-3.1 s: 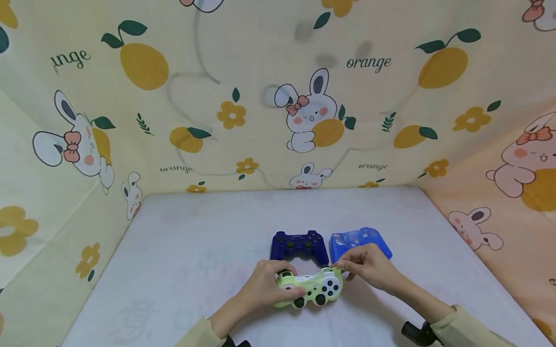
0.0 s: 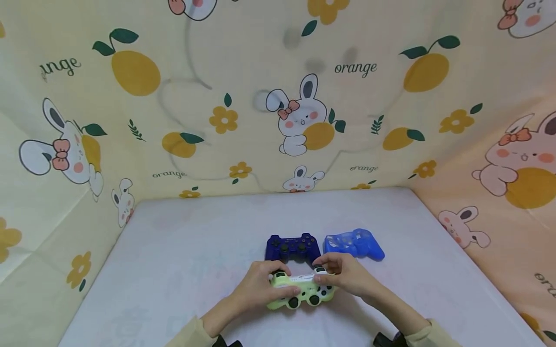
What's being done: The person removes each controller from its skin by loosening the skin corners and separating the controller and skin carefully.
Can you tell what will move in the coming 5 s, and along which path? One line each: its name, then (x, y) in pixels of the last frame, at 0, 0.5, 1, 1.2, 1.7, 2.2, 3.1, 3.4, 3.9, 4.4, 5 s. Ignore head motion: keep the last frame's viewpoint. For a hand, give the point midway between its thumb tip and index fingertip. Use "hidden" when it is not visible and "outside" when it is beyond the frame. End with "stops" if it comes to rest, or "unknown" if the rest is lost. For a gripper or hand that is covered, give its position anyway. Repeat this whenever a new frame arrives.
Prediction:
left hand: (300, 284) (298, 277) (296, 278) (297, 278) (296, 272) (283, 267) (273, 274) (265, 273) (283, 275) (290, 277) (274, 285)

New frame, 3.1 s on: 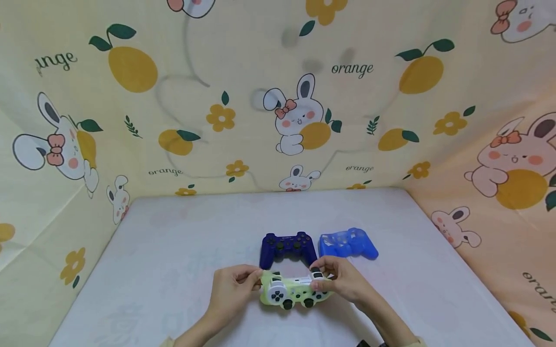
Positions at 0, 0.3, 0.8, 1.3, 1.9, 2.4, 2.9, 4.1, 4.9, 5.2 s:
white game controller: (297, 289) (296, 287) (297, 288) (297, 287) (296, 286) (296, 284) (296, 279) stops
left hand: (268, 272) (260, 271) (278, 273) (285, 275) (269, 283) (272, 280) stops

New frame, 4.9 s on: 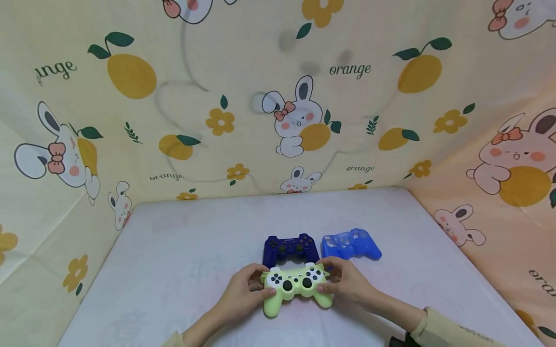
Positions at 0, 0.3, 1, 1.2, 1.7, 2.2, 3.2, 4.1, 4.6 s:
left hand: (278, 281) (278, 282) (275, 284) (276, 284) (277, 287) (276, 289) (276, 286) (292, 278) (292, 278)
right hand: (321, 276) (322, 278) (324, 279) (325, 281) (325, 282) (326, 285) (326, 284) (308, 276) (311, 277)

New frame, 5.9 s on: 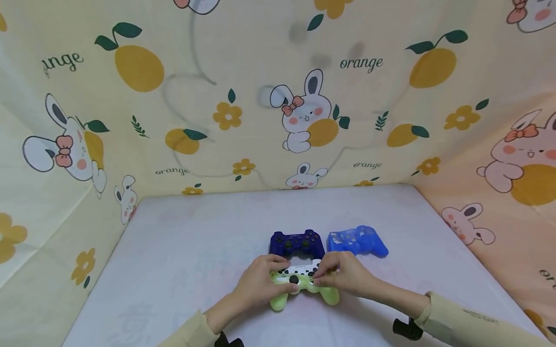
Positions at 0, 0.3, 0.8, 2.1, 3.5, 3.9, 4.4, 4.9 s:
left hand: (300, 274) (301, 277) (299, 273) (297, 285) (298, 281) (299, 280) (294, 273) (284, 281)
right hand: (319, 281) (321, 276) (319, 277) (317, 278) (318, 278) (318, 278) (320, 278) (334, 277)

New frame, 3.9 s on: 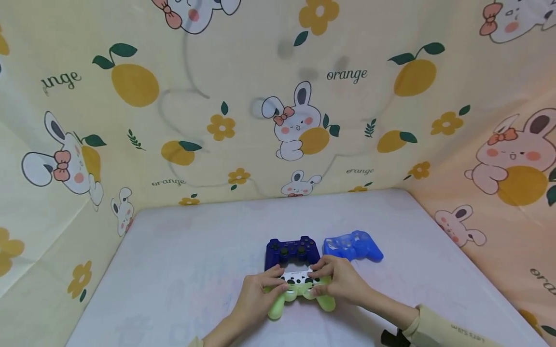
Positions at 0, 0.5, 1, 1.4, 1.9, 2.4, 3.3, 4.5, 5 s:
left hand: (293, 286) (288, 279) (280, 287) (279, 290) (279, 292) (279, 295) (279, 302) (279, 306) (279, 308)
right hand: (313, 283) (315, 283) (329, 281) (330, 284) (331, 288) (332, 289) (332, 295) stops

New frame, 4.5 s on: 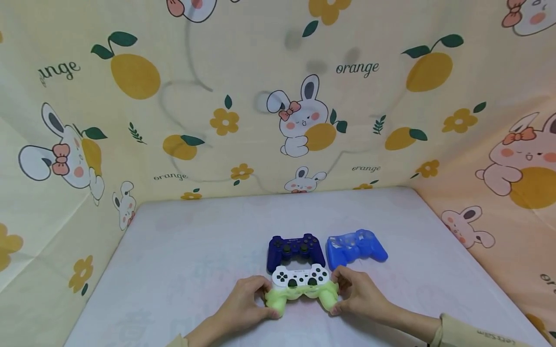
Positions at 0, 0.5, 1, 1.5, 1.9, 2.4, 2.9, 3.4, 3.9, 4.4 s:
left hand: (282, 305) (281, 308) (283, 303) (284, 305) (284, 312) (284, 314) (283, 313) (284, 315) (287, 316) (295, 312)

